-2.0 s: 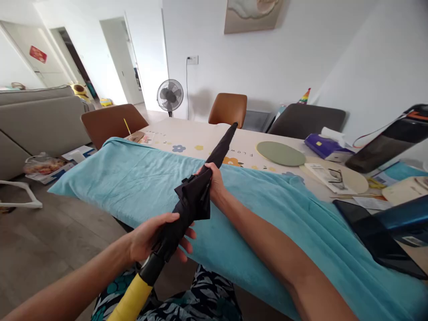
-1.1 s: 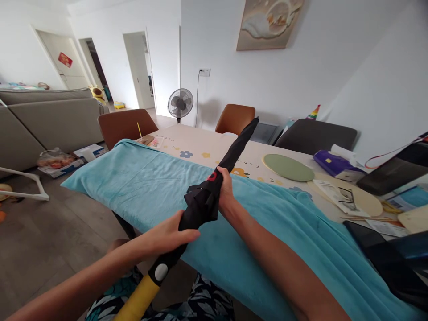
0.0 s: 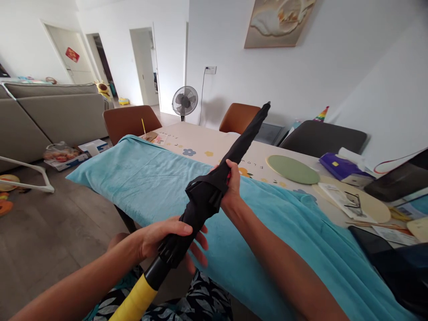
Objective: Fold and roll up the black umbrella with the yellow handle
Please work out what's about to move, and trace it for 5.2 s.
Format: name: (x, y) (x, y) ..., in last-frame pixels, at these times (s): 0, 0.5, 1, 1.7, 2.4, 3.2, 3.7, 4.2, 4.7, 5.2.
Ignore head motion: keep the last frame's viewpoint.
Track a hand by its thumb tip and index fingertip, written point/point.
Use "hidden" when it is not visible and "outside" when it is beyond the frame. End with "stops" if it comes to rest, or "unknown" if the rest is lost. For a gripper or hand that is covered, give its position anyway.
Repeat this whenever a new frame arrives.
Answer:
black umbrella with yellow handle: (205, 194) (204, 195) (205, 203) (205, 197) (206, 200) (193, 185) (193, 189) (171, 181) (174, 183) (180, 187)
left hand: (196, 230)/(206, 231) (184, 231)/(186, 219) (192, 216)/(202, 228) (196, 224)/(191, 211) (200, 210)/(214, 218) (178, 207)/(192, 208) (178, 209)/(195, 210) (158, 202)/(175, 201) (163, 205)/(172, 210) (173, 207)/(177, 222)
right hand: (226, 161)/(221, 169) (224, 161)/(221, 167) (225, 161)/(220, 168) (225, 162)/(220, 173) (225, 162)/(217, 172) (190, 181)/(179, 175) (184, 204)/(184, 203) (194, 188)/(198, 189) (193, 196)/(183, 183) (190, 194)/(187, 195)

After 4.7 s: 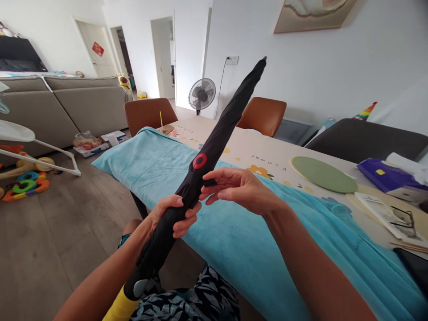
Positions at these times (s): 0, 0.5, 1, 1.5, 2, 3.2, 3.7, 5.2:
black umbrella with yellow handle: (195, 178) (201, 183) (199, 182) (201, 187) (197, 176) (208, 179) (215, 170) (221, 174)
left hand: (183, 200)/(191, 206) (192, 203)/(196, 218) (190, 204)/(194, 217) (193, 210)/(201, 217) (192, 201)/(192, 179) (201, 202)/(201, 203) (210, 188)/(207, 186) (211, 195)/(212, 183)
right hand: (216, 194)/(204, 179) (212, 191)/(208, 192) (206, 187)/(203, 184) (206, 188)/(215, 179) (198, 182)/(203, 175) (219, 166)/(216, 169) (232, 170)/(232, 169) (240, 164)/(236, 165)

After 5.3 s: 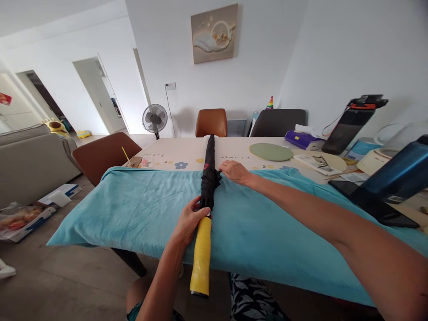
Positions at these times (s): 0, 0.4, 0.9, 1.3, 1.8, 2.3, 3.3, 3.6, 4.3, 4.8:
black umbrella with yellow handle: (209, 184) (198, 181) (202, 184) (202, 185) (189, 175) (187, 171) (187, 175) (188, 175) (188, 176) (203, 176)
left hand: (211, 208)/(204, 197) (187, 201)/(193, 199) (201, 209)/(197, 208) (188, 238)/(186, 216) (154, 216)/(163, 215) (160, 211)/(161, 213) (161, 227)/(169, 226) (170, 231)/(162, 221) (177, 215)/(178, 211) (192, 217)/(190, 217)
right hand: (222, 171)/(220, 173) (232, 177)/(227, 176) (229, 182)/(225, 182) stops

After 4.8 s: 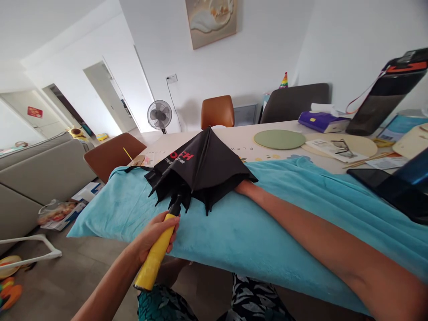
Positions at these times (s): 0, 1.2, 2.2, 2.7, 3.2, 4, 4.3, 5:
black umbrella with yellow handle: (190, 173) (196, 171) (184, 172) (174, 178) (176, 178) (174, 181) (179, 179) (181, 178)
left hand: (176, 215)/(176, 214) (192, 205)/(191, 206) (179, 197)/(185, 200) (176, 196)/(179, 199) (174, 198)/(177, 201) (175, 198)/(179, 206) (177, 197)/(183, 205) (187, 196)/(187, 204)

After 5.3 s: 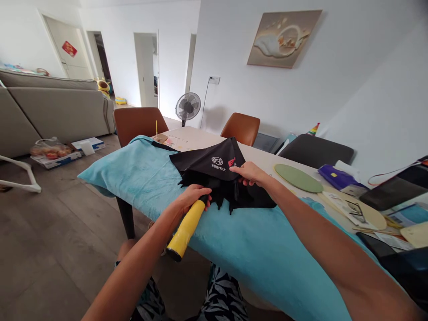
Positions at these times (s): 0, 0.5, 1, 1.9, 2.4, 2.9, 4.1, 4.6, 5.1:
black umbrella with yellow handle: (214, 171) (207, 170) (206, 165) (209, 167) (212, 167) (216, 168) (217, 170) (218, 171) (220, 172)
left hand: (212, 190)/(210, 197) (211, 188)/(210, 196) (199, 177)/(203, 179) (202, 181)/(207, 186) (210, 186)/(210, 194) (212, 189)/(214, 188) (215, 186)/(217, 192) (213, 188)/(217, 193) (222, 195)/(221, 191)
right hand: (229, 169)/(236, 177) (204, 134)/(201, 136) (246, 142)/(243, 141) (211, 179)/(201, 173) (208, 188)/(200, 180) (215, 191)/(200, 180) (221, 177)/(210, 176) (217, 183)/(204, 178) (218, 188)/(205, 183)

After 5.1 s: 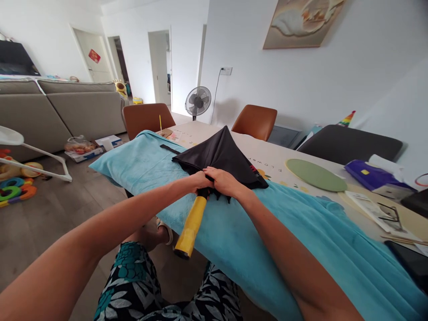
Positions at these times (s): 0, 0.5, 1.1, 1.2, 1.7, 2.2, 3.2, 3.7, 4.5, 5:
left hand: (216, 187)/(215, 183) (209, 173)/(208, 178) (221, 185)/(219, 187) (222, 185)/(219, 187) (219, 184)/(215, 187) (219, 184)/(215, 189) (218, 186)/(215, 186) (211, 182)/(213, 182) (208, 178)/(206, 178) (212, 183)/(212, 182)
right hand: (213, 180)/(200, 174) (241, 143)/(227, 137) (213, 160)/(204, 152) (214, 166)/(208, 156) (238, 153)/(234, 149) unknown

